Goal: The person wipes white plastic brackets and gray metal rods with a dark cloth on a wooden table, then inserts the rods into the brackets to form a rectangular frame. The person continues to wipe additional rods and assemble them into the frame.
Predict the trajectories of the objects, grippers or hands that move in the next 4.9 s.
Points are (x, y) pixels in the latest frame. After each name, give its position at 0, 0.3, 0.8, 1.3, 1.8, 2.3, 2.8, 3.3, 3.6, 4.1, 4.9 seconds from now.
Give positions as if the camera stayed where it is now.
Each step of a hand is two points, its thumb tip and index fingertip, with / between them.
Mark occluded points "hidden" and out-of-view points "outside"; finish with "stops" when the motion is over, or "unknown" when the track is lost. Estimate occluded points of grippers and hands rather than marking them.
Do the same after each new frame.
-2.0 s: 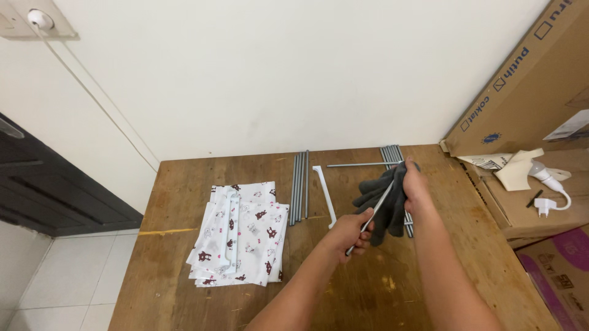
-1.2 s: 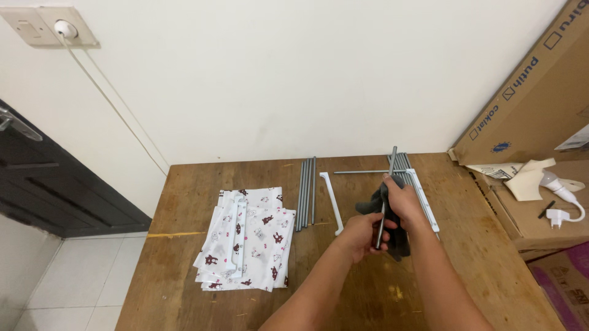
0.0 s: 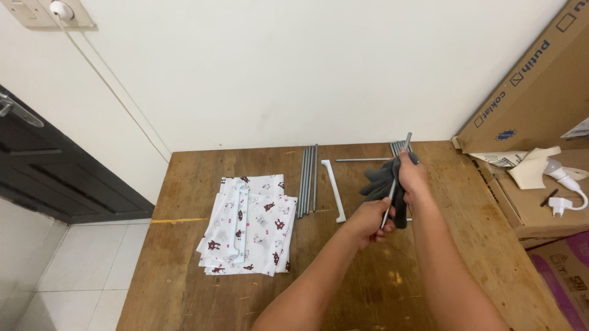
dark gray cloth: (387, 187) (359, 219) (345, 230) (341, 243) (343, 249) (355, 281) (366, 277) (362, 270) (363, 258) (344, 231) (347, 218)
gray metal rod: (396, 181) (376, 179) (348, 198) (332, 186) (320, 171) (372, 169) (387, 188) (386, 200) (392, 208) stops
gray metal rod: hidden hidden hidden hidden hidden hidden hidden hidden hidden (303, 181) (331, 185)
left hand: (388, 199)/(391, 215) (372, 193)/(382, 212) (334, 182)/(346, 184) (324, 184)/(333, 190) (317, 176)/(324, 180) (348, 194)/(350, 188) (366, 207)/(370, 202) (357, 204)/(359, 199) (322, 203)/(320, 201) (313, 203)/(312, 203) (317, 206)/(316, 210)
right hand: (404, 147)/(390, 160) (371, 168)/(365, 182) (341, 184)/(333, 195) (334, 194)/(327, 205) (331, 206)/(332, 224) (361, 243)/(369, 246) (357, 252)/(368, 244) (360, 246)/(366, 248) (360, 218)/(363, 228) (356, 196)/(346, 205) (364, 182)/(352, 194)

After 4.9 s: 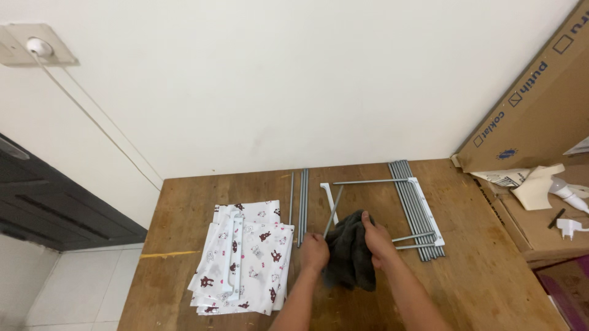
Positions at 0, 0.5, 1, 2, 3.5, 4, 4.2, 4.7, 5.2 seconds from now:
dark gray cloth: (350, 251) (356, 253) (350, 247) (351, 240) (360, 250) (368, 236) (379, 233) (355, 263) (355, 256)
gray metal rod: (332, 213) (339, 220) (364, 224) (370, 220) (373, 226) (383, 254) (381, 244) (366, 235) (366, 240)
left hand: (318, 236)/(317, 239) (341, 243)/(346, 246) (356, 246)/(359, 256) (363, 232)/(368, 253) (370, 230)/(378, 249) (378, 254)/(382, 279) (374, 248)/(379, 271) (363, 243)/(371, 263) (363, 245)/(373, 264)
right hand: (367, 213)/(355, 223) (369, 215)/(360, 223) (365, 208)/(368, 220) (372, 190)/(364, 208) (370, 202)/(370, 223) (394, 189)/(392, 206) (384, 194)/(384, 210) (366, 211)/(364, 235) (366, 207)/(362, 229)

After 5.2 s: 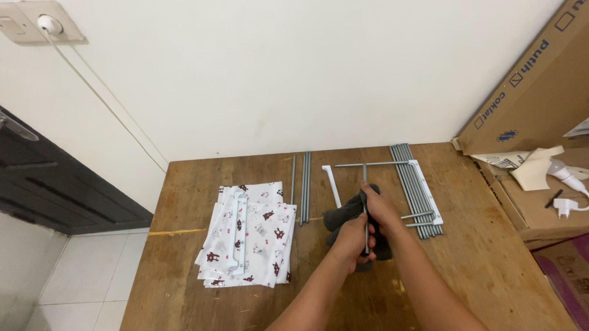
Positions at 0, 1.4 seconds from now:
dark gray cloth: (354, 225) (372, 203)
gray metal rod: (365, 209) (379, 213)
left hand: (362, 214)/(371, 230) (375, 215)/(381, 238)
right hand: (365, 179)/(361, 200) (380, 161)/(375, 175)

